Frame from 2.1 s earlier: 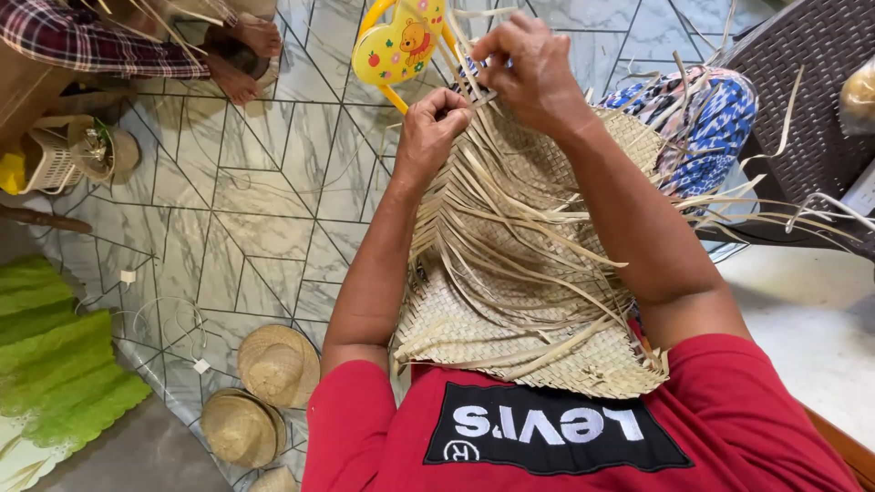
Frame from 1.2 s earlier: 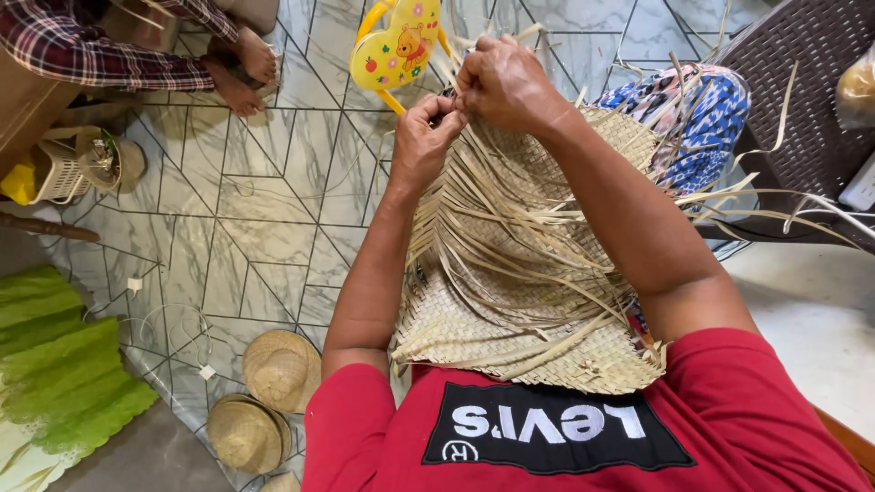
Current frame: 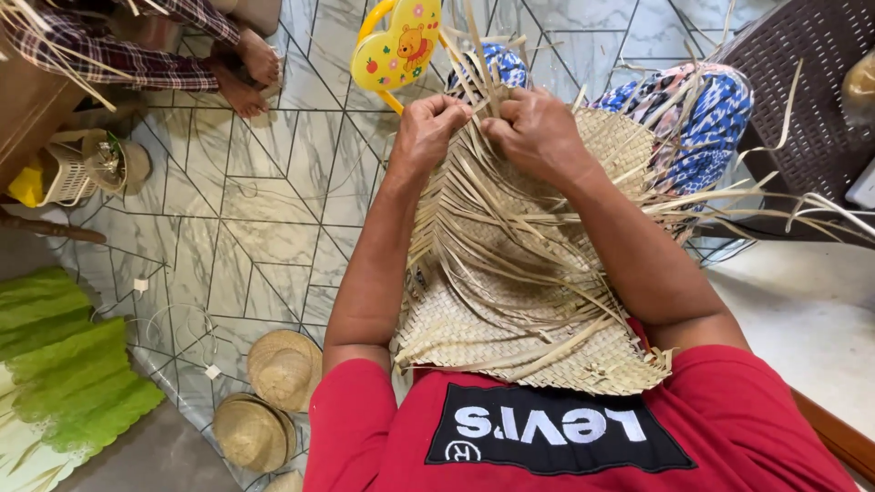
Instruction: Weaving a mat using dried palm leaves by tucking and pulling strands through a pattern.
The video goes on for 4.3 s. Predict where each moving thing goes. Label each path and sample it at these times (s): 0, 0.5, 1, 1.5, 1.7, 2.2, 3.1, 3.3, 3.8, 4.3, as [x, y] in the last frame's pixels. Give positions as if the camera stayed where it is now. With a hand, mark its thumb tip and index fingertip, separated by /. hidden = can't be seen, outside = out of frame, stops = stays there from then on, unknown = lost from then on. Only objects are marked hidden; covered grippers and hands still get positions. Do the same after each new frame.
right hand: [479, 122]/[489, 134] [478, 80]/[478, 105] [477, 85]/[492, 88] [469, 75]/[481, 82] [494, 134]/[499, 139] [510, 125]/[514, 103] [485, 93]/[490, 104] [485, 58]/[490, 72] [471, 76]/[463, 76] [475, 72]/[488, 68]

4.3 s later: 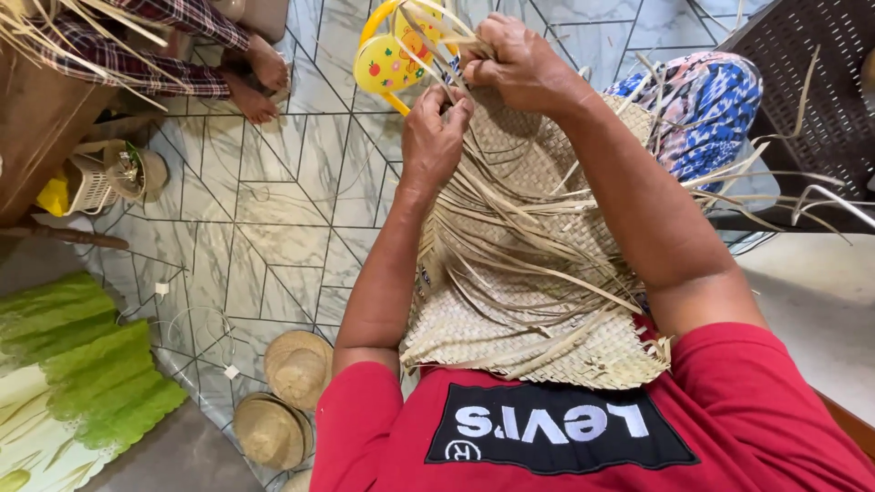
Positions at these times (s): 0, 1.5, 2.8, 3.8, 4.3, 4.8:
left hand: [465, 102]/[463, 103] [475, 97]/[470, 105] [489, 92]/[476, 98] outside [462, 81]/[460, 63] [439, 79]/[448, 61]
right hand: [471, 69]/[483, 64] [476, 65]/[484, 67] [487, 137]/[497, 115] [483, 137]/[486, 123] [492, 82]/[492, 81] [486, 80]/[489, 81]

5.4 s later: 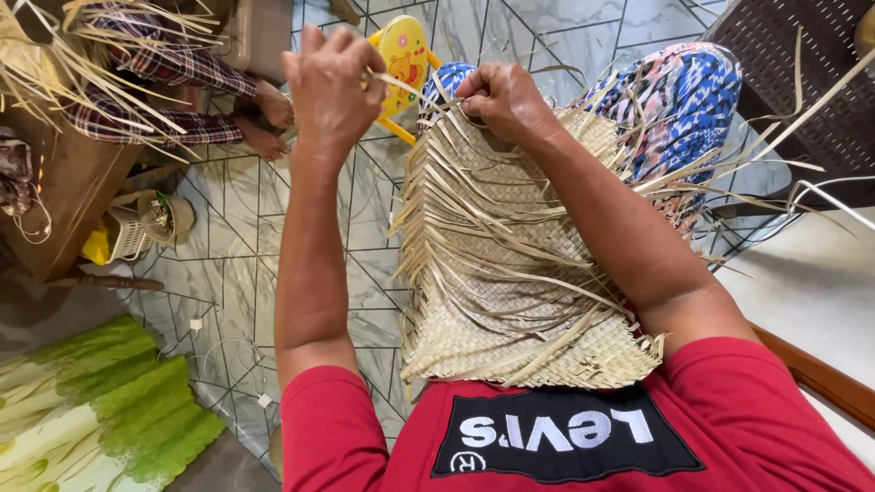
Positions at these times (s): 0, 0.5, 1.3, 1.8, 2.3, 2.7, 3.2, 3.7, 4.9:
left hand: [380, 73]/[375, 68] [391, 86]/[366, 111] [432, 114]/[429, 109] [435, 107]/[428, 110] [398, 137]/[381, 125] [442, 121]/[433, 107] [450, 94]/[444, 95] [438, 100]/[426, 107] [422, 127]/[410, 135]

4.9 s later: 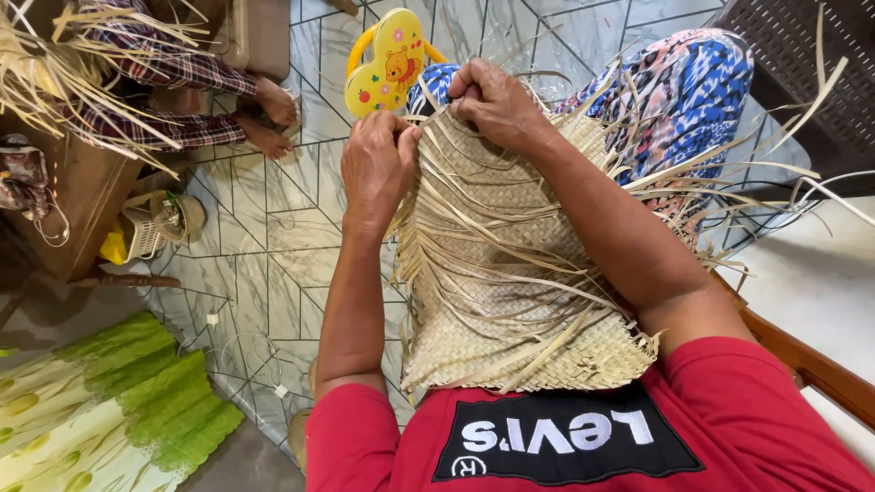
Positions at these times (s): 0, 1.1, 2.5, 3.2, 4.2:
left hand: [415, 129]/[404, 137] [415, 137]/[418, 137] [423, 133]/[422, 134] [421, 139]/[417, 142] [426, 122]/[429, 129]
right hand: [457, 107]/[457, 97] [451, 95]/[463, 96] [441, 105]/[461, 95] [411, 106]/[427, 108] [423, 160]/[429, 152]

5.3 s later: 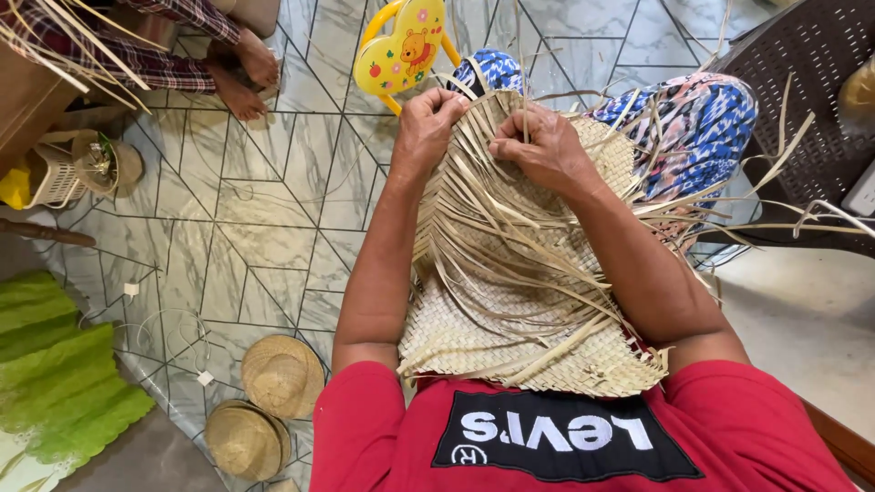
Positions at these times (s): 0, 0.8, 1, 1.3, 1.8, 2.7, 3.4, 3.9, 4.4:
left hand: [466, 103]/[464, 113] [472, 106]/[470, 114] [465, 96]/[477, 111] [407, 89]/[435, 113] [465, 103]/[465, 111] [465, 105]/[461, 117] [454, 111]/[454, 111] [456, 105]/[456, 112] [466, 104]/[466, 115]
right hand: [495, 145]/[507, 150] [460, 38]/[470, 58] [460, 57]/[468, 57] [458, 60]/[468, 58] [478, 89]/[485, 75] [464, 77]/[466, 81] [475, 105]/[470, 81] [491, 106]/[480, 109] [497, 111]/[484, 114]

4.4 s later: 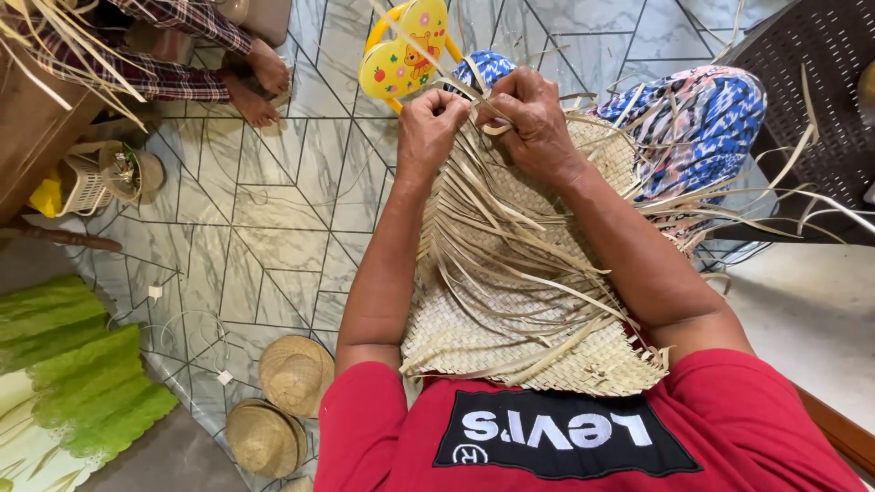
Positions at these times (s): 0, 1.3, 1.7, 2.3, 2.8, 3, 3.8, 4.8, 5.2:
left hand: [465, 106]/[466, 117] [474, 99]/[466, 110] [470, 104]/[471, 98] [474, 98]/[468, 110] [482, 89]/[478, 101] [486, 87]/[482, 93] [487, 72]/[491, 83] [481, 95]/[489, 90] [497, 92]/[497, 94]
right hand: [496, 112]/[483, 116] [459, 74]/[469, 75] [484, 91]/[509, 99] [523, 88]/[520, 89] [494, 94]/[513, 85] [503, 63]/[513, 83] [487, 79]/[488, 88] [515, 84]/[517, 88] [515, 90]/[519, 97]

